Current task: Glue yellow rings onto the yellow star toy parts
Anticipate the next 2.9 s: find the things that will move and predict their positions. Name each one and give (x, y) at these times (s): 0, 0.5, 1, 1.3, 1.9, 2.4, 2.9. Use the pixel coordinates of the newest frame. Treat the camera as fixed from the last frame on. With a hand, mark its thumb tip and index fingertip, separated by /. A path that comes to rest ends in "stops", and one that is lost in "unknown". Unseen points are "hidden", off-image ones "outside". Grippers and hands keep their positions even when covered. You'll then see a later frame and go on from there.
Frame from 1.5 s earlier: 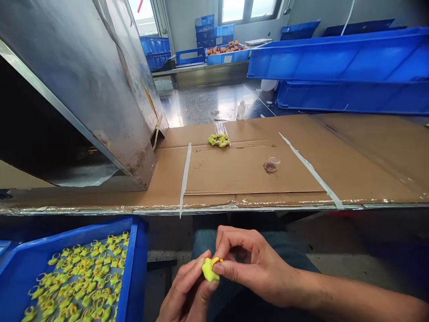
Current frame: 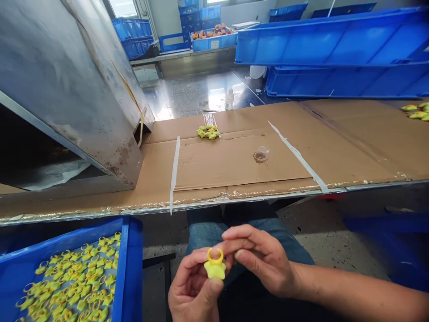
yellow star toy with ring: (215, 267) (218, 265) (197, 261) (166, 258) hidden hidden outside
left hand: (221, 276)/(206, 257) (221, 274)/(215, 262) (237, 263)/(236, 246) (209, 250)/(211, 241) outside outside outside
right hand: (237, 249)/(227, 235) (238, 257)/(225, 248) (236, 258)/(227, 263) (229, 228)/(224, 229) (226, 247)/(220, 245) (186, 306)/(187, 305) outside

